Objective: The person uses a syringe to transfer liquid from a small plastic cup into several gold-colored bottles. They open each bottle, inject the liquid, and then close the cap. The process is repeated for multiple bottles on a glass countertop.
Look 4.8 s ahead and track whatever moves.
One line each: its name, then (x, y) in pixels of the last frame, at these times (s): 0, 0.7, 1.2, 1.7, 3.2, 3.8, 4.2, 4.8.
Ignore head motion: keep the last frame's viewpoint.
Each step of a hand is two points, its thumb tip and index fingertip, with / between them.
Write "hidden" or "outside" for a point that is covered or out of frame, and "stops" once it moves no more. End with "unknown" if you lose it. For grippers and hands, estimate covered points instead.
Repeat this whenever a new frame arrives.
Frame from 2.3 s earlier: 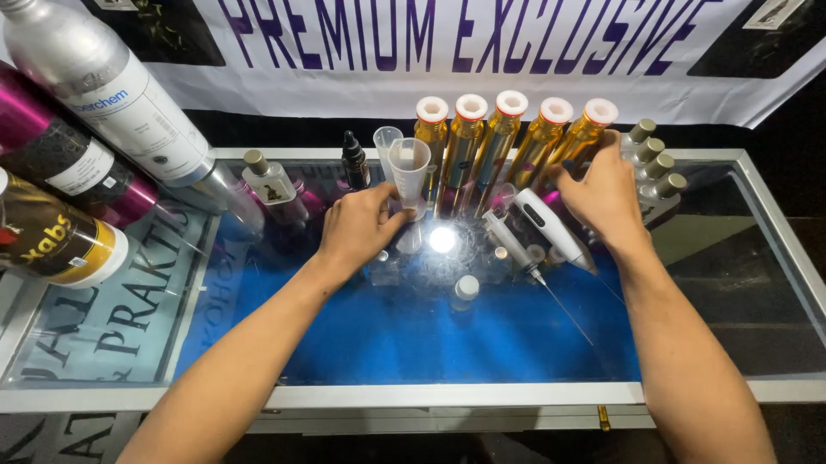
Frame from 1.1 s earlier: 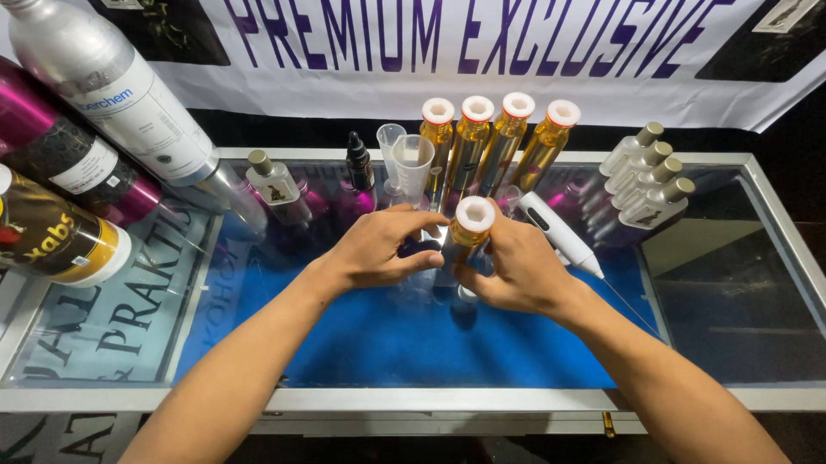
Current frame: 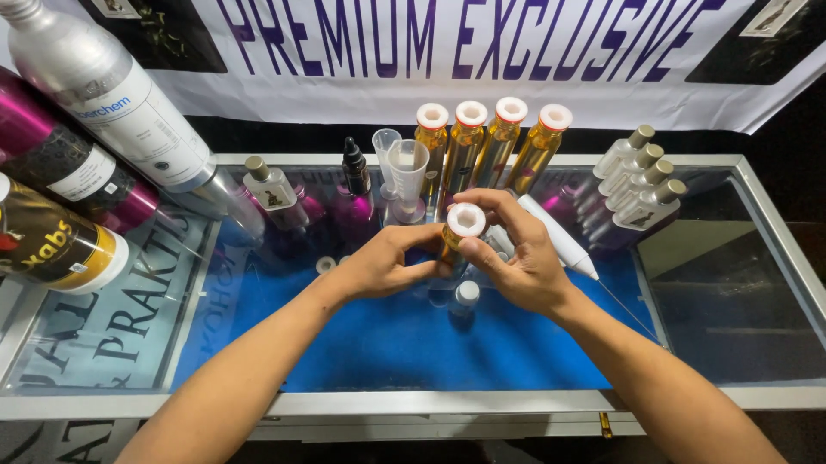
white bottle cap with red ring: (466, 219) (466, 219) (464, 220) (466, 221) (466, 220) (466, 220) (497, 183) hidden
plastic syringe with long needle: (501, 242) (501, 242) (501, 242) (501, 242) (501, 242) (501, 242) (501, 242) (519, 221)
left hand: (451, 270)/(464, 248) (448, 276)/(465, 241) (448, 272)/(463, 251) (444, 274)/(465, 248) (447, 277)/(459, 256) (447, 277)/(462, 254) (446, 280)/(461, 255) (448, 249)/(468, 214)
right hand: (464, 239)/(458, 192) (463, 237)/(465, 196) (472, 231)/(452, 196) (484, 236)/(463, 176) (465, 242)/(468, 200) (463, 243)/(464, 193) (490, 203)/(507, 157) (473, 249)/(462, 217)

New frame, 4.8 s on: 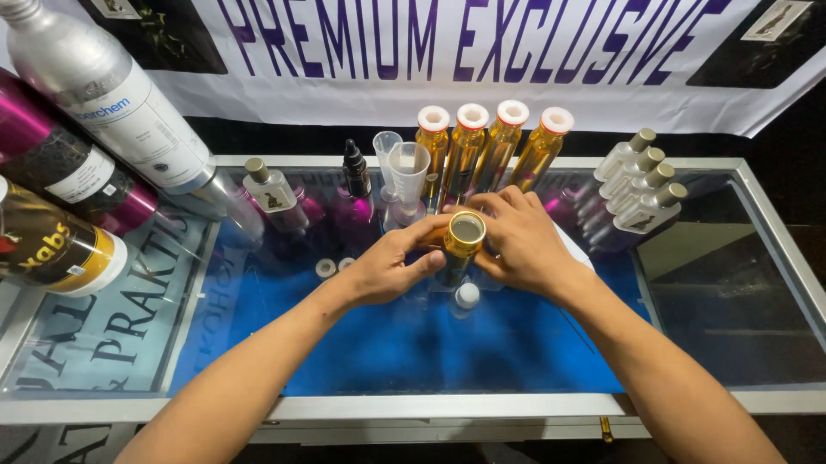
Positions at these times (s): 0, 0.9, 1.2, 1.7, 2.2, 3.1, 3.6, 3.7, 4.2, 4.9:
gold metal bottle: (461, 247) (443, 254) (442, 267) (461, 281) (466, 284) (465, 285) (467, 290) (468, 290) (470, 289) (466, 268)
plastic syringe with long needle: (521, 225) (547, 197) (600, 170) (566, 186) (540, 199) (530, 204) (538, 209) (539, 207) (538, 208) (586, 153)
left hand: (450, 252)/(470, 217) (441, 245)/(473, 237) (441, 253)/(473, 263) (458, 261)/(490, 271) (468, 265)/(497, 272) (469, 266)/(497, 273) (470, 277)/(499, 280) (469, 277)/(499, 277) (471, 279)/(502, 275) (461, 271)/(489, 251)
right hand: (474, 251)/(463, 219) (567, 167)/(546, 151) (636, 164)/(619, 143) (618, 164)/(582, 148) (564, 164)/(548, 161) (546, 168)/(531, 153) (584, 157)/(550, 164) (594, 158)/(555, 163) (588, 154)/(554, 164) (620, 142)/(608, 123)

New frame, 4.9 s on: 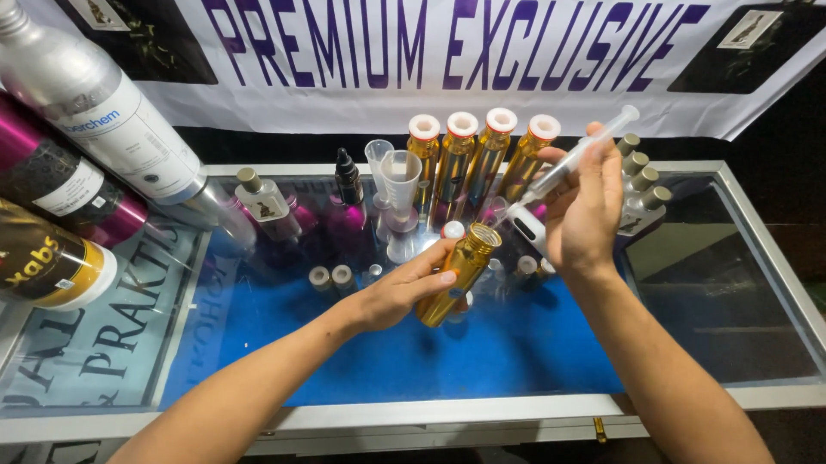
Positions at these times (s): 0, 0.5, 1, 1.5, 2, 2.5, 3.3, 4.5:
gold metal bottle: (458, 273) (471, 273) stops
larger clear conical measuring cup: (400, 186) (400, 186) (400, 186) (400, 186) (402, 188) (420, 195) (431, 193) (431, 193)
smaller clear conical measuring cup: (377, 162) (377, 162) (377, 162) (377, 162) (377, 162) (377, 162) (377, 162) (401, 236)
left hand: (453, 277)/(481, 256) (468, 293)/(483, 243) (470, 288)/(484, 238) (387, 234)/(377, 224) (398, 236)/(390, 220) (411, 241)/(406, 226) (408, 232)/(398, 209) (429, 234)/(416, 217)
right hand: (604, 149)/(593, 130) (611, 149)/(585, 144) (609, 153)/(582, 148) (614, 153)/(588, 148) stops

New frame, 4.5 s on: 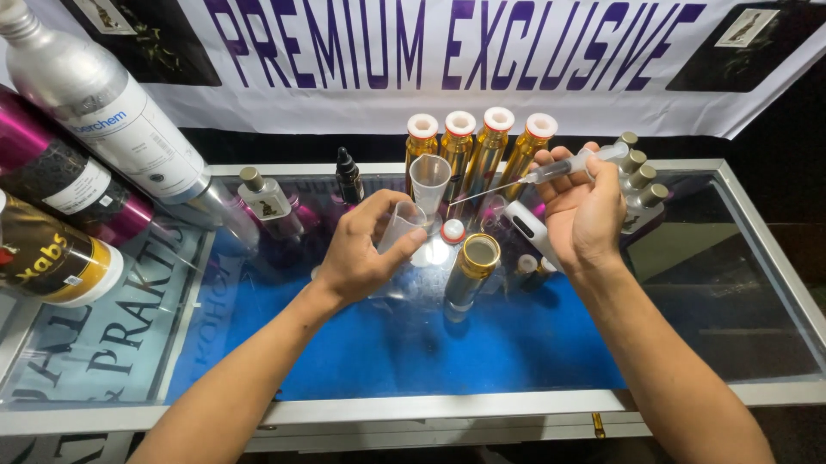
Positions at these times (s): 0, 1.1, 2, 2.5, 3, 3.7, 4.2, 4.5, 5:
plastic syringe with long needle: (565, 168) (545, 196) (540, 196) stops
smaller clear conical measuring cup: (399, 232) (411, 257) stops
left hand: (426, 230)/(414, 214) (409, 220)/(440, 236) (406, 215)/(439, 234) (408, 215)/(437, 244) (407, 218)/(439, 237) (401, 223)/(439, 235) stops
right hand: (592, 158)/(586, 147) (646, 164)/(583, 182) (619, 165)/(582, 181) (613, 164)/(574, 170) (606, 167)/(574, 170) (606, 167)/(578, 171) (602, 169)/(577, 172) stops

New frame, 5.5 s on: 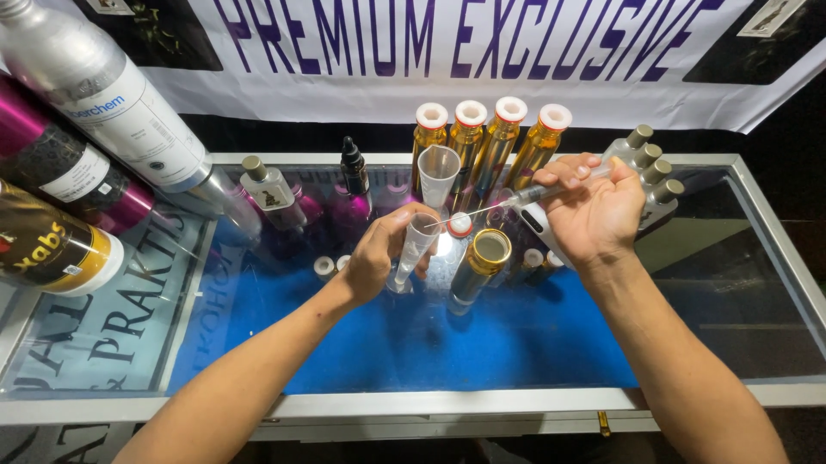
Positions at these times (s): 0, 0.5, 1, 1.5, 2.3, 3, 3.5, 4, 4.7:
plastic syringe with long needle: (547, 189) (547, 189) (548, 189) (548, 189) (566, 179) (564, 179) (554, 187) stops
right hand: (612, 161)/(595, 163) (611, 160)/(595, 161) (610, 160)/(594, 160) (609, 160)/(596, 160) (630, 160)/(600, 144) (624, 157)/(601, 143) (612, 157)/(596, 155) (611, 157)/(597, 158) (603, 156)/(597, 162)

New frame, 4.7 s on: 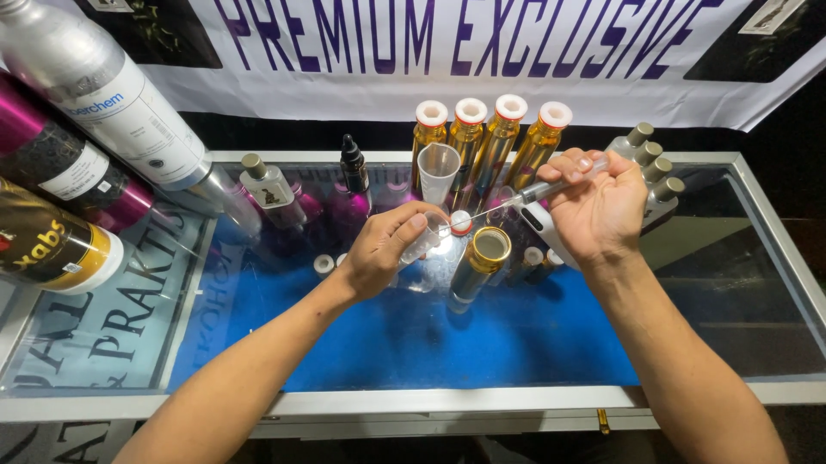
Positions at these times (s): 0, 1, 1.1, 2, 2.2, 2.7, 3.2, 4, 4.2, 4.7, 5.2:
gold metal bottle: (480, 264) (480, 264) (480, 264) (480, 264) (480, 264) (480, 264) (480, 264) (480, 264) (480, 264) (480, 261) (469, 252)
plastic syringe with long needle: (552, 186) (550, 186) (550, 186) (567, 171) (570, 172) (569, 172) (570, 169) (572, 169) (573, 169) (573, 170) (585, 169)
smaller clear conical measuring cup: (423, 242) (424, 241) (424, 240) (408, 220) (399, 211) (398, 213) (392, 201) (389, 195) stops
left hand: (423, 213)/(447, 220) (423, 214)/(447, 219) (423, 213)/(447, 220) (395, 200)/(429, 198) (381, 195)/(415, 190) (417, 215)/(417, 194) (402, 234)/(380, 228) (422, 255)/(387, 264) (459, 271)/(435, 247) (485, 284)/(496, 236) (462, 268)/(475, 244)
right hand: (605, 154)/(599, 161) (601, 154)/(596, 161) (600, 156)/(597, 160) (591, 156)/(595, 141) (595, 153)/(593, 141) (596, 152)/(595, 142) (597, 149)/(594, 146) (599, 149)/(596, 147) (601, 149)/(596, 147) (603, 149)/(596, 148) (614, 145)/(608, 144)

